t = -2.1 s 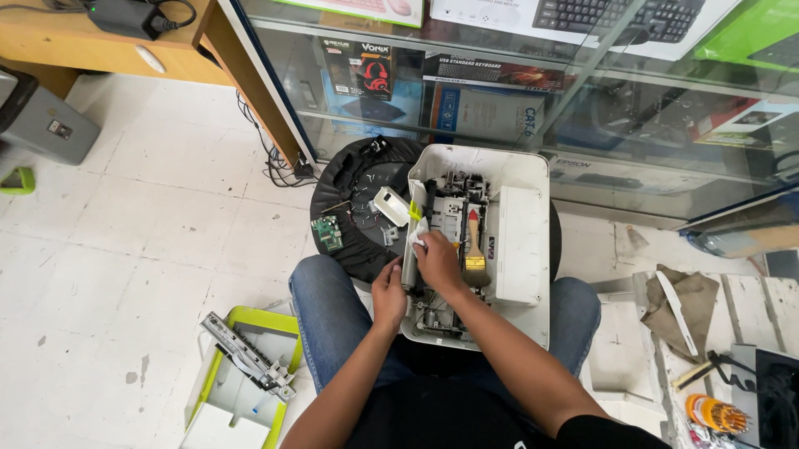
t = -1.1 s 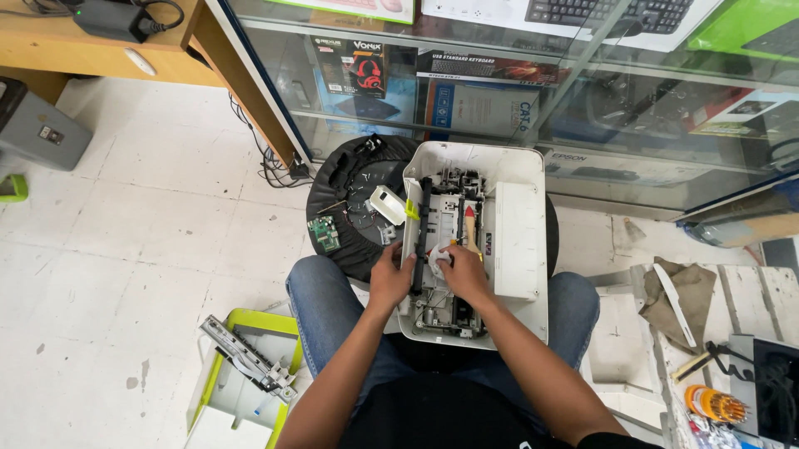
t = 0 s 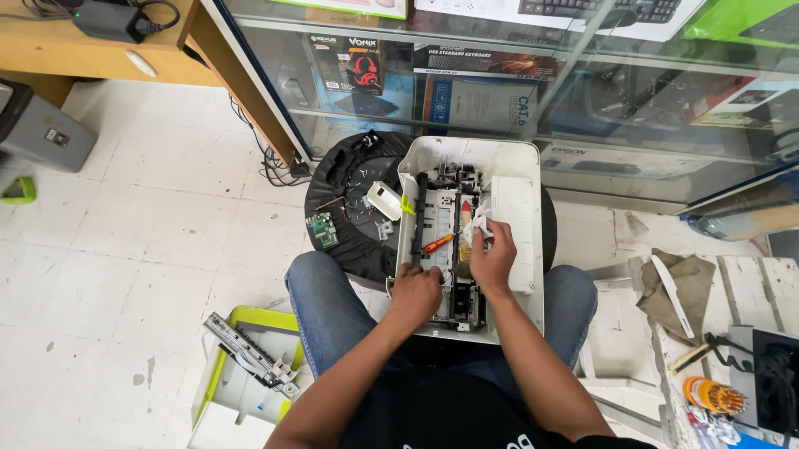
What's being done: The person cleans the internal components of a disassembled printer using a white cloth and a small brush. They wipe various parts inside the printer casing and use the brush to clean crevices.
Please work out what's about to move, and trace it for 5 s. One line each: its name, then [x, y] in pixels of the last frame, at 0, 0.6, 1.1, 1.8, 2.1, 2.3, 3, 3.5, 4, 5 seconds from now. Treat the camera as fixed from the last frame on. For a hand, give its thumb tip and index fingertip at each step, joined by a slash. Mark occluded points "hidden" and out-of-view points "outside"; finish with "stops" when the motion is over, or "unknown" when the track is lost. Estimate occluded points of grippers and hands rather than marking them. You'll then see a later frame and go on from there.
white cloth: [477, 227] hidden hidden [423, 227] [472, 201] [440, 230] [431, 266] [428, 275] [435, 264] [458, 240]
red and yellow screwdriver: [437, 244] [437, 244] [437, 244] [412, 242] [393, 241] [389, 242] [395, 248] stops
left hand: [436, 289]/[436, 283] [434, 308]/[427, 302] [430, 303]/[426, 285] [423, 246]/[416, 230] [396, 250]/[386, 241] [394, 249]/[383, 248] stops
right hand: [478, 228]/[483, 221] [443, 248]/[436, 244] [453, 254]/[440, 239] [433, 237]/[421, 231] [471, 208]/[479, 201] [439, 236]/[441, 226] [437, 269]/[432, 263] [430, 277]/[422, 272] [441, 268]/[437, 260] [454, 238]/[455, 228]

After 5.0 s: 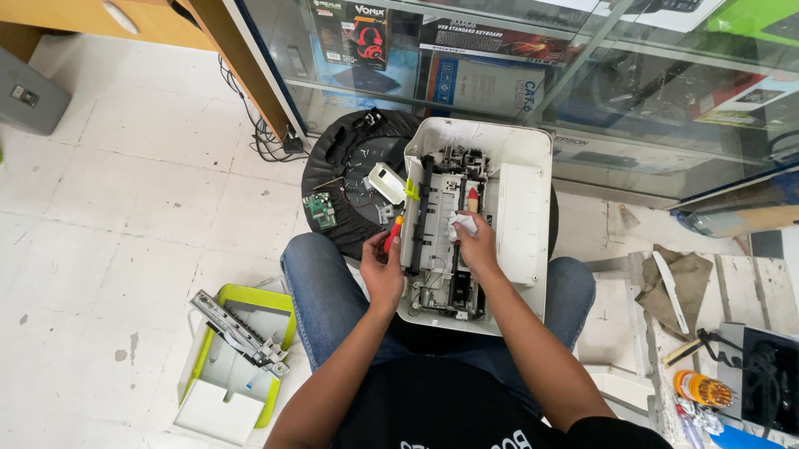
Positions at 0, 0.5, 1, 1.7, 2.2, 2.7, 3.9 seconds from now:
white cloth: [461, 226] [439, 236] [427, 246] [428, 251] [428, 254] [439, 243] hidden
right hand: [457, 224]/[458, 213] [436, 239]/[434, 223] [426, 249]/[423, 242] [430, 232]/[425, 226] [426, 255]/[425, 251] [439, 249]/[437, 244] [446, 221]/[441, 217]

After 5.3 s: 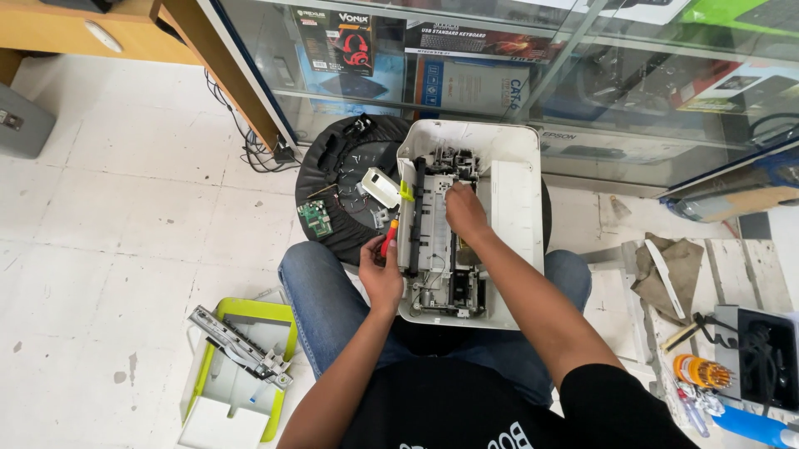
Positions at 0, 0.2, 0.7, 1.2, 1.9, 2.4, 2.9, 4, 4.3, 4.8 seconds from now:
white cloth: hidden hidden hidden hidden hidden [434, 238] [452, 221] [427, 239] [425, 249] [435, 243]
wooden brush with red tip: [466, 251] [466, 251] [454, 224] [463, 221] stops
right hand: [450, 204]/[449, 205] [449, 214]/[446, 214] [451, 255]/[448, 257] [434, 269]/[429, 267] [436, 257]/[432, 257] [438, 235]/[434, 235] [452, 221]/[450, 212] [423, 242]/[421, 231] [424, 255]/[422, 247] [420, 260]/[422, 248]

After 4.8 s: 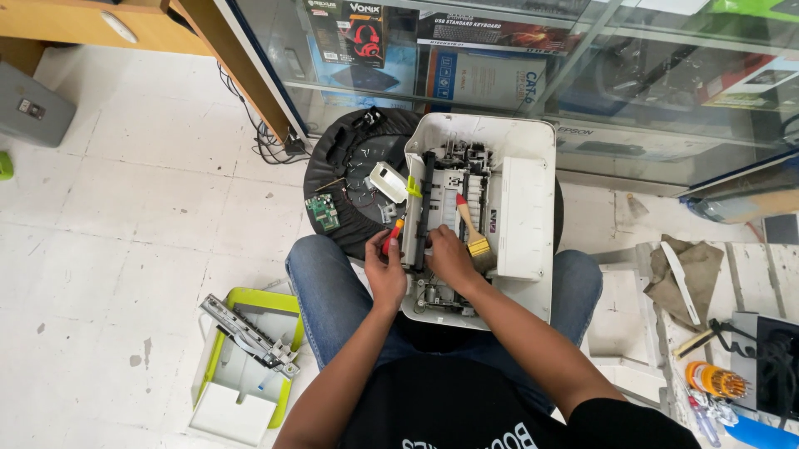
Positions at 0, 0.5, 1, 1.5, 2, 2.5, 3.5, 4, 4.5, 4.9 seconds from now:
white cloth: [444, 240] [454, 233] [450, 223] [455, 213] [443, 228] [433, 241] [445, 207] [439, 214] [437, 207] [442, 210]
right hand: [428, 256]/[430, 245] [446, 229]/[447, 218] [459, 215]/[453, 212] [460, 213]/[463, 205] [436, 222]/[433, 217] [436, 243]/[434, 239] [453, 212]/[451, 204] [447, 218]/[441, 210] stops

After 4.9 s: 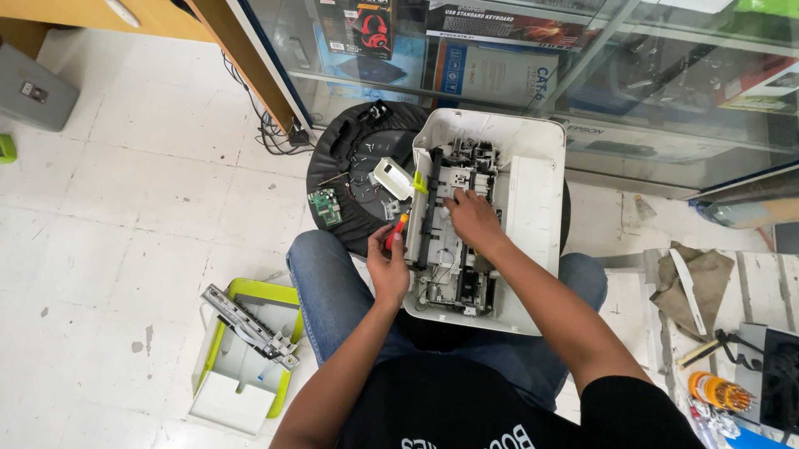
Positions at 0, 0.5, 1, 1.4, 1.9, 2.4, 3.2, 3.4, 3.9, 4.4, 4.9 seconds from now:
white cloth: [446, 207] [441, 193] [439, 199] [447, 184] [441, 185] [475, 174] [508, 171] [494, 175] [460, 212] [454, 214] [453, 205]
right hand: [456, 214]/[447, 203] [450, 194]/[445, 187] [441, 197]/[446, 185] [455, 203]/[447, 193] [444, 190]/[443, 176] [473, 185]/[474, 166] [507, 166]/[516, 158] [487, 175]/[500, 162] [463, 215]/[454, 207] [463, 218]/[456, 212] [458, 206]/[454, 201]

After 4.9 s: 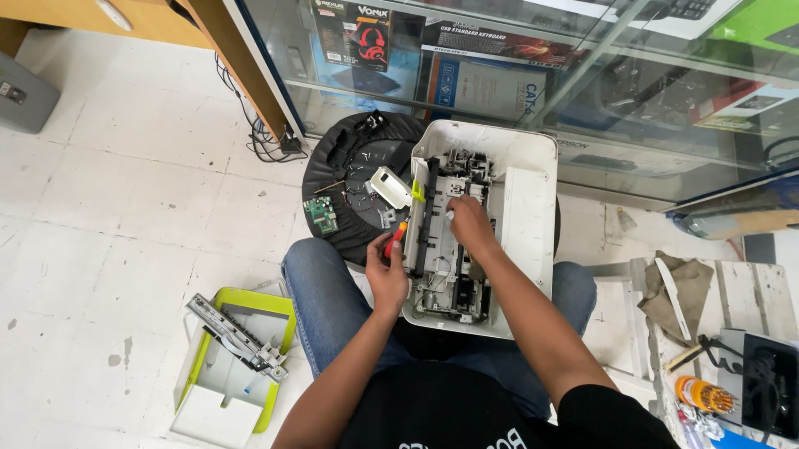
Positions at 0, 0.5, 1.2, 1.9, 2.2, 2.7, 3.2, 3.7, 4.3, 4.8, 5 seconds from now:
white cloth: [449, 215] [443, 206] [455, 205] [438, 265] [444, 263] [440, 266] [442, 256] [445, 253] [442, 248] [443, 243] [450, 243]
right hand: [454, 216]/[449, 211] [451, 207]/[442, 201] [453, 209]/[451, 201] [445, 268]/[436, 259] [450, 266]/[443, 257] [445, 270]/[440, 260] [450, 259]/[441, 250] [449, 258]/[442, 248] [451, 252]/[441, 243] [449, 248]/[442, 238] [457, 246]/[448, 237]

